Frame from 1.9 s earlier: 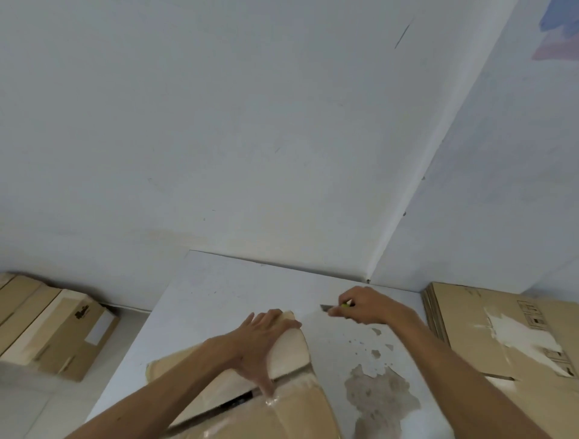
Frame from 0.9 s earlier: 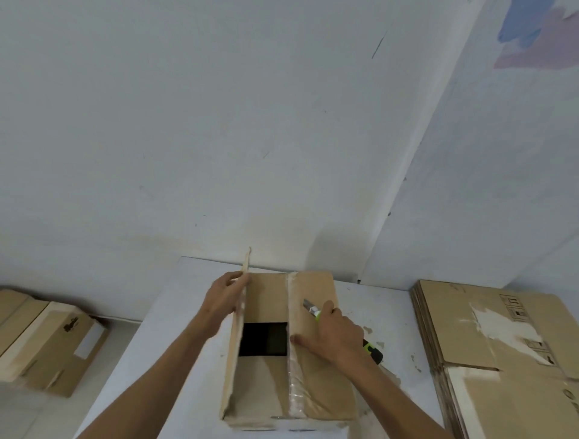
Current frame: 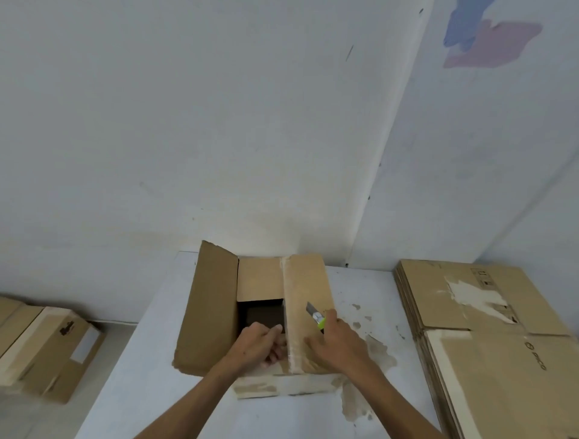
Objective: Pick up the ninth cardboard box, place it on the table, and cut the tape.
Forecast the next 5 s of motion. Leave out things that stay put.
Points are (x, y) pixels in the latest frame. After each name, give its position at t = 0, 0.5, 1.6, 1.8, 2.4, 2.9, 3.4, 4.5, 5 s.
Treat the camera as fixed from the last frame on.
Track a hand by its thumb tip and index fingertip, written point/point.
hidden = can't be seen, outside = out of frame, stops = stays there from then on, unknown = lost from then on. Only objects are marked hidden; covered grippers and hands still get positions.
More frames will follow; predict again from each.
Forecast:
PICO cardboard box: (267, 321) (278, 323) (285, 319) (282, 323) (280, 328) (283, 334) (286, 336) (268, 333) (265, 328)
green and black utility knife: (322, 324) (316, 390) (339, 392) (357, 405) (366, 407) (369, 409) (373, 408) (358, 372) (364, 362)
left hand: (281, 328)/(283, 353) (308, 345)/(299, 353) (317, 332)/(314, 336) (319, 335)/(318, 337) (318, 340)/(320, 341) (321, 347)/(324, 348) (323, 347)/(325, 350) (294, 331)/(278, 332) (273, 335)/(289, 318)
right hand: (306, 334)/(325, 320) (302, 379)/(323, 388) (316, 369)/(334, 377) (324, 370)/(343, 381) (327, 372)/(345, 381) (330, 380)/(350, 384) (332, 379)/(352, 386) (328, 345)/(344, 317) (332, 334)/(337, 346)

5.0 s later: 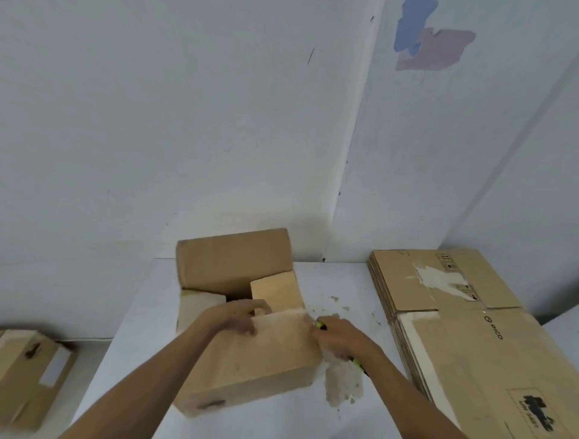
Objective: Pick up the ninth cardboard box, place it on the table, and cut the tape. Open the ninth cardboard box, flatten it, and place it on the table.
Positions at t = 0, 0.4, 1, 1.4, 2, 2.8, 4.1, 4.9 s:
PICO cardboard box: (246, 326) (241, 323) (241, 323) (241, 311) (240, 296) (237, 301) (211, 285) (204, 289)
green and black utility knife: (342, 347) (343, 362) (338, 343) (346, 340) (331, 375) (295, 351) stops
left hand: (255, 332)/(270, 314) (291, 336)/(284, 318) (289, 341)/(286, 323) (287, 319)/(284, 306) (296, 351)/(289, 335) (245, 364)/(244, 337) (228, 290)/(228, 311) (168, 264)/(170, 262)
right hand: (311, 325)/(317, 336) (313, 337)/(318, 336) (305, 330)/(310, 339) (306, 326)/(317, 340) (331, 377)/(333, 365) (246, 325)/(278, 288) (280, 231)/(275, 229) (253, 273)/(264, 291)

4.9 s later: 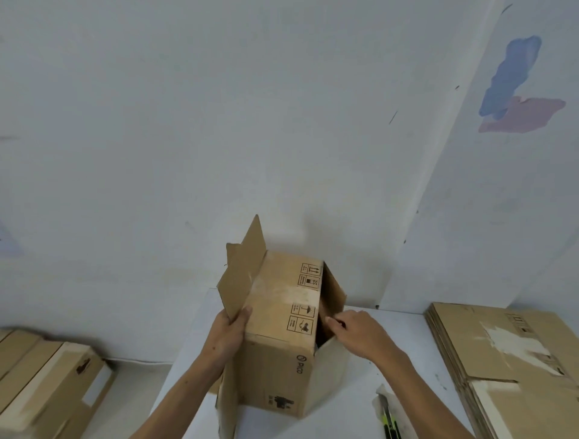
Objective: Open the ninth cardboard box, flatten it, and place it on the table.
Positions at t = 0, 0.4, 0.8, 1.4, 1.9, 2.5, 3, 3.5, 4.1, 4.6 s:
PICO cardboard box: (279, 330) (281, 333) (266, 330) (270, 330) (268, 318) (283, 299) (281, 303) (298, 309) (315, 310) (361, 311)
left hand: (250, 302)/(246, 298) (254, 295)/(245, 293) (230, 309)/(164, 299) (323, 342)/(315, 291) (315, 362)/(292, 293) (293, 243)/(284, 201) (301, 237)/(290, 213) (250, 272)/(222, 252) (271, 268)/(258, 269) (317, 244)/(308, 253)
right hand: (326, 318)/(337, 339) (312, 321)/(307, 348) (308, 328)/(306, 347) (322, 324)/(323, 310) (327, 319)/(326, 306) (347, 324)/(344, 302) (352, 316)/(352, 301) (358, 318)/(357, 303) (392, 307)/(388, 298) (462, 311)/(457, 333)

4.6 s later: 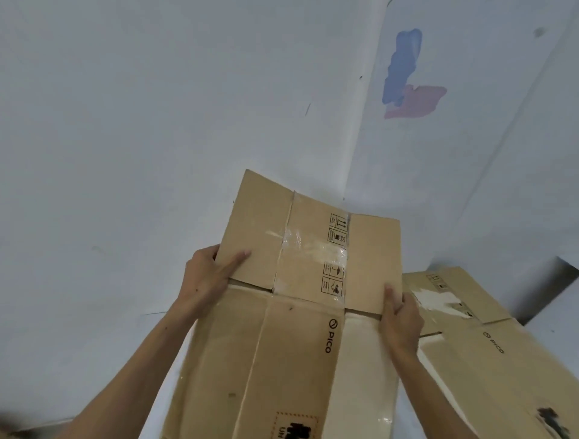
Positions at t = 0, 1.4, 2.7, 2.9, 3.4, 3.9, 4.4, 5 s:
PICO cardboard box: (303, 308) (476, 332) (473, 340) (476, 344) (477, 344) (471, 340) (462, 328) (455, 323)
left hand: (249, 249)/(241, 260) (435, 334)/(417, 332) (469, 354)/(439, 330) (470, 361)/(442, 340) (491, 384)/(466, 358) (460, 325)/(436, 304) (460, 315)/(425, 302) (438, 304)/(402, 279)
right hand: (392, 286)/(391, 306) (510, 298)/(517, 304) (486, 365)/(478, 341) (489, 368)/(482, 342) (499, 372)/(490, 347) (462, 316)/(451, 302) (438, 297)/(432, 282) (434, 292)/(430, 276)

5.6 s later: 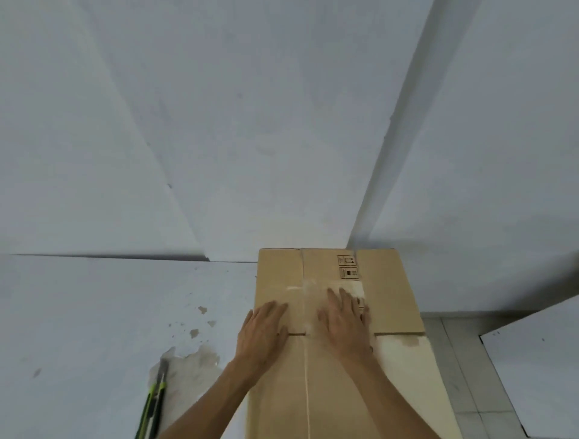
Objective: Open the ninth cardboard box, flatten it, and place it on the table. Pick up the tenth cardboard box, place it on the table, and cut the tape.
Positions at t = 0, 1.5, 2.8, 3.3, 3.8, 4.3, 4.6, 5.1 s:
PICO cardboard box: (337, 348) hidden hidden hidden (293, 368) stops
left hand: (282, 324)/(284, 301) outside outside outside outside outside outside outside
right hand: (319, 313)/(326, 307) outside outside outside outside outside outside outside

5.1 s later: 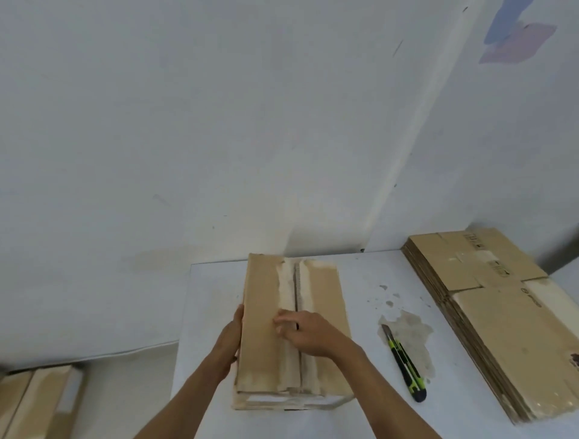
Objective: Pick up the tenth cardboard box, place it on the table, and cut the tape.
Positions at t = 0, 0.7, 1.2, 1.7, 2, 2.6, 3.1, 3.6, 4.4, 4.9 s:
PICO cardboard box with torn tape marks: (294, 330) (320, 323) (339, 329) (330, 323) (330, 324) (324, 318) (326, 323) (333, 333) (339, 340) (358, 355)
green and black utility knife: (404, 364) (403, 364) (399, 318) (353, 309) (341, 310) hidden hidden (333, 308) (375, 363) (411, 400)
left hand: (243, 302)/(258, 321) (301, 321)/(262, 320) (319, 332)/(271, 330) (310, 289)/(288, 265) (306, 291)/(287, 279) (305, 287)/(286, 277) (302, 290)/(286, 277) (300, 290)/(286, 276) (343, 349)/(335, 328) (372, 429)/(345, 341)
right hand: (278, 326)/(273, 319) (394, 353)/(408, 346) (391, 319)/(397, 314) (339, 288)/(342, 297) (315, 277)/(316, 288) (306, 270)/(309, 282) (311, 277)/(317, 294) (321, 301)/(337, 314) (354, 351)/(371, 366) (383, 387)/(406, 401)

